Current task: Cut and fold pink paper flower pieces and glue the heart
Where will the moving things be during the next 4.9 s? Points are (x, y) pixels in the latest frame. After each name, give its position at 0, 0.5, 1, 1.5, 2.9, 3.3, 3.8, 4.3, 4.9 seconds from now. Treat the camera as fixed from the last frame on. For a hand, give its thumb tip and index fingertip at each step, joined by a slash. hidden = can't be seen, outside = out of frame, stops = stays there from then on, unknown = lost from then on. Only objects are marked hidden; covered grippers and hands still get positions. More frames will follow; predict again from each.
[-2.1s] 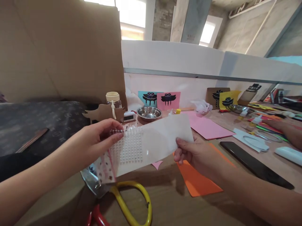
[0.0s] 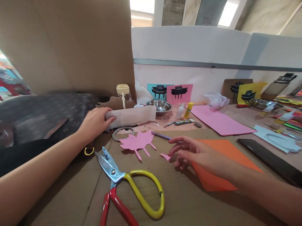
white sheet of pearl stickers: (131, 117) (131, 106) (175, 139) (189, 131) (137, 124) stops
left hand: (115, 117)/(113, 112) (109, 109)/(110, 106) (149, 135)/(146, 139) (153, 146)/(150, 122) (121, 132)/(124, 127) (122, 130)/(123, 126) (122, 126)/(120, 124) (119, 123)/(119, 125) (121, 126)/(119, 125)
right hand: (174, 151)/(169, 144) (174, 151)/(170, 145) (181, 149)/(174, 162) (181, 139)/(176, 154) (178, 143)/(171, 141) (182, 181)/(177, 184) (186, 175)/(180, 177) (179, 166)/(173, 159) (131, 149)/(131, 145)

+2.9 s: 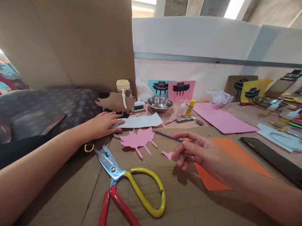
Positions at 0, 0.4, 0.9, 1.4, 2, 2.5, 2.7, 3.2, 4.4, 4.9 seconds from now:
large pink paper cutout: (138, 138) (138, 138) (138, 138) (138, 138) (133, 139) (122, 120) (119, 120) (128, 121) stops
purple pen: (168, 135) (168, 135) (168, 135) (168, 135) (168, 135) hidden hidden hidden (174, 130) (171, 131)
left hand: (122, 130)/(125, 124) (122, 127)/(123, 123) (122, 123)/(120, 121) (120, 120)/(119, 123) (121, 123)/(119, 122) (120, 118)/(120, 113) (118, 112)/(117, 108) (118, 114)/(117, 112) (117, 116)/(117, 115) (116, 116)/(118, 115)
right hand: (181, 142)/(173, 139) (184, 180)/(178, 184) (187, 174)/(181, 176) (180, 164)/(175, 158) (131, 147)/(131, 143) (133, 125)/(129, 127) (123, 123)/(123, 121) (157, 144)/(152, 138) (181, 132)/(179, 130) (132, 165)/(124, 144)

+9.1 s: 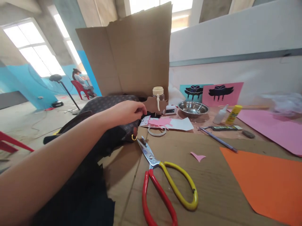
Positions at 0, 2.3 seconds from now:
black fabric piece: (144, 116) (133, 127)
left hand: (142, 114)/(146, 115) (135, 123)/(138, 124)

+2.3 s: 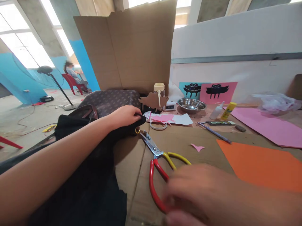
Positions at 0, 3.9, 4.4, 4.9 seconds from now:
black fabric piece: (137, 121) (150, 106) (152, 103) (152, 102)
left hand: (139, 117)/(141, 118) (152, 111)/(153, 108) (150, 104)/(149, 100) (150, 101)/(148, 98)
right hand: (172, 213)/(179, 217) (177, 195)/(183, 194) (205, 146)/(192, 143) (167, 124)/(164, 114)

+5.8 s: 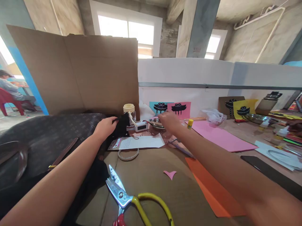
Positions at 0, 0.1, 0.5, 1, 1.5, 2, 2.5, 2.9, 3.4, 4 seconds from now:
large pink paper cutout: (151, 131) (154, 129) (162, 125) stops
black fabric piece: (121, 124) (121, 123) (119, 119) (139, 121) (173, 139) (165, 135) (169, 144) (219, 161) (207, 153) (194, 173)
right hand: (157, 123)/(158, 119) (158, 126)/(159, 122) (152, 127)/(149, 119) (150, 112)/(144, 120) (179, 127)/(169, 126) (179, 126)/(169, 124) (176, 148)/(166, 142) (201, 149)/(199, 147) (208, 159)/(209, 147) (204, 160)/(197, 156)

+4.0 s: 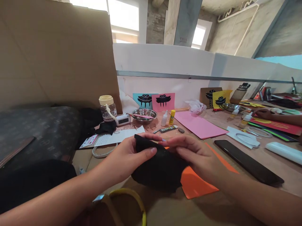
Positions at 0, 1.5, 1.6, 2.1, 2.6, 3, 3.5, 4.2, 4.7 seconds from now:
large pink paper cutout: (143, 116) (143, 116) (143, 116) (143, 116) (149, 115) (147, 115) (148, 116) (153, 113) (169, 134)
black fabric piece: (158, 164) (66, 176) (73, 170) (73, 170) hidden hidden hidden hidden hidden
left hand: (159, 150)/(160, 141) (83, 150)/(93, 146) (82, 152)/(93, 149) (128, 118)/(128, 117) (144, 122)/(144, 116) (143, 122)/(142, 117) (145, 121)/(145, 116) (142, 110)/(147, 108) (139, 127)/(142, 118)
right hand: (176, 148)/(169, 145) (158, 180)/(149, 165) (155, 190)/(145, 166) (158, 185)/(142, 177) (160, 183)/(147, 171) (155, 179)/(147, 170) (155, 179)/(149, 176) (172, 127)/(159, 141) (171, 134)/(170, 133)

